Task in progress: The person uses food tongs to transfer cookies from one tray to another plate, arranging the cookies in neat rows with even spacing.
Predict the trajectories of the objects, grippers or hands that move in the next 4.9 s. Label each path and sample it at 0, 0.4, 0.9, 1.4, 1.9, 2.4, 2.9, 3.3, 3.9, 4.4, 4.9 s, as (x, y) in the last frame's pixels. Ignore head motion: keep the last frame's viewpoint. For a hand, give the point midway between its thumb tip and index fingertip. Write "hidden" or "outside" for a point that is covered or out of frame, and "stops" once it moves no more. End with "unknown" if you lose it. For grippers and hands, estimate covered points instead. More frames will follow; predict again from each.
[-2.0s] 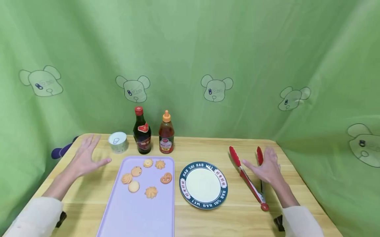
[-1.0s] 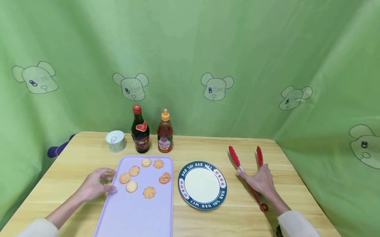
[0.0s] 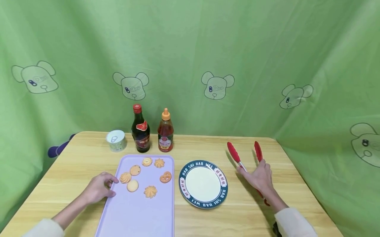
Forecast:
red and steel food tongs: (252, 173) (248, 166) (234, 163) (216, 166) (203, 167) (195, 173) (191, 173) (191, 173) (196, 169) (211, 169) (222, 172)
pretzel-shaped cookie: (166, 177) (166, 177) (166, 177) (166, 177) (166, 177) (166, 177) (166, 177) (166, 175) (170, 171) (184, 169) (194, 169)
right hand: (257, 164) (252, 157) (233, 157) (215, 161) (204, 166) (198, 172) (194, 173) (194, 173) (199, 169) (213, 169) (224, 172)

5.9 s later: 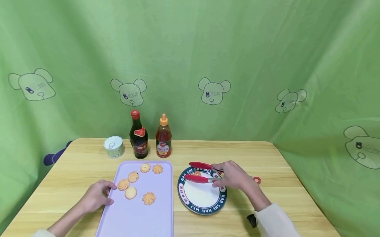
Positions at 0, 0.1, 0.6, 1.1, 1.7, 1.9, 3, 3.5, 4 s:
red and steel food tongs: (220, 176) (215, 175) (197, 175) (184, 174) (180, 175) (180, 175) (202, 176) (223, 177) (236, 182)
small flower-shaped cookie: (157, 169) (157, 169) (157, 169) (157, 169) (157, 168) (157, 168) (175, 166) (194, 166) (206, 171)
right hand: (221, 175) (218, 174) (199, 173) (188, 173) (184, 175) (184, 175) (205, 174) (225, 174) (238, 179)

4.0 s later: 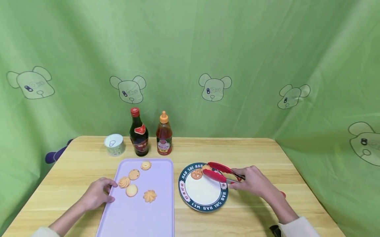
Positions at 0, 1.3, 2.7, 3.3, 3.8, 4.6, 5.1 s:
red and steel food tongs: (237, 180) (227, 177) (183, 192) (181, 194) (184, 189) (215, 187) (224, 191)
large flower-shaped cookie: (150, 196) (150, 196) (150, 196) (150, 195) (154, 188) (184, 178) (191, 184)
right hand: (239, 176) (228, 174) (185, 192) (182, 194) (187, 189) (217, 185) (225, 189)

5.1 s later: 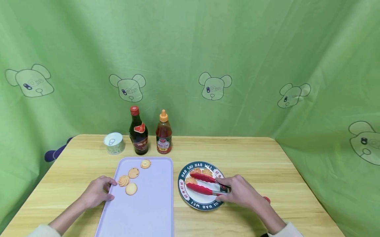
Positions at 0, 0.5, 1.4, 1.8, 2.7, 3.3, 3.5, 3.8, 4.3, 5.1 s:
red and steel food tongs: (223, 190) (223, 191) (208, 186) (188, 185) (162, 189) (159, 189) (161, 188) (168, 187) (186, 184) (222, 185)
plain round cookie: (131, 189) (131, 189) (131, 189) (131, 189) (131, 189) (131, 188) (132, 188) (138, 186) (156, 178) (191, 174)
right hand: (224, 188) (223, 190) (208, 184) (190, 183) (165, 189) (163, 189) (165, 188) (171, 187) (188, 182) (224, 182)

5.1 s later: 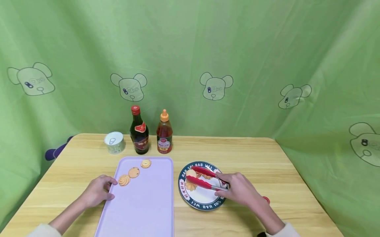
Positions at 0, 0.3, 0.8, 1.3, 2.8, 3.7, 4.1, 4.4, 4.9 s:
red and steel food tongs: (223, 185) (232, 188) (235, 192) (233, 189) (173, 169) (168, 169) (174, 169) (181, 170) (199, 175)
plain round cookie: (191, 174) (199, 177) (202, 182) stops
small swirl ring cookie: (145, 163) (145, 163) (145, 163) (145, 163) (145, 163) (146, 163) (151, 161) (156, 162) (171, 165)
right hand: (224, 182) (232, 185) (235, 190) (234, 187) (177, 168) (173, 171) (178, 168) (185, 168) (202, 173)

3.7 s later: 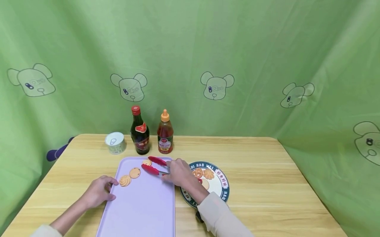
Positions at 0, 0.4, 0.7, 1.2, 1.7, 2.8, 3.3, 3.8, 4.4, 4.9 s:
red and steel food tongs: (169, 170) (175, 169) (182, 170) (200, 175) (224, 179) (251, 190) (250, 188) (228, 180) (192, 174) (169, 174)
small swirl ring cookie: (147, 163) (152, 161) (157, 162) (172, 166) (191, 169) (215, 183) stops
right hand: (174, 172) (179, 168) (186, 169) (203, 173) (226, 176) (251, 189) (250, 187) (229, 177) (195, 173) (173, 173)

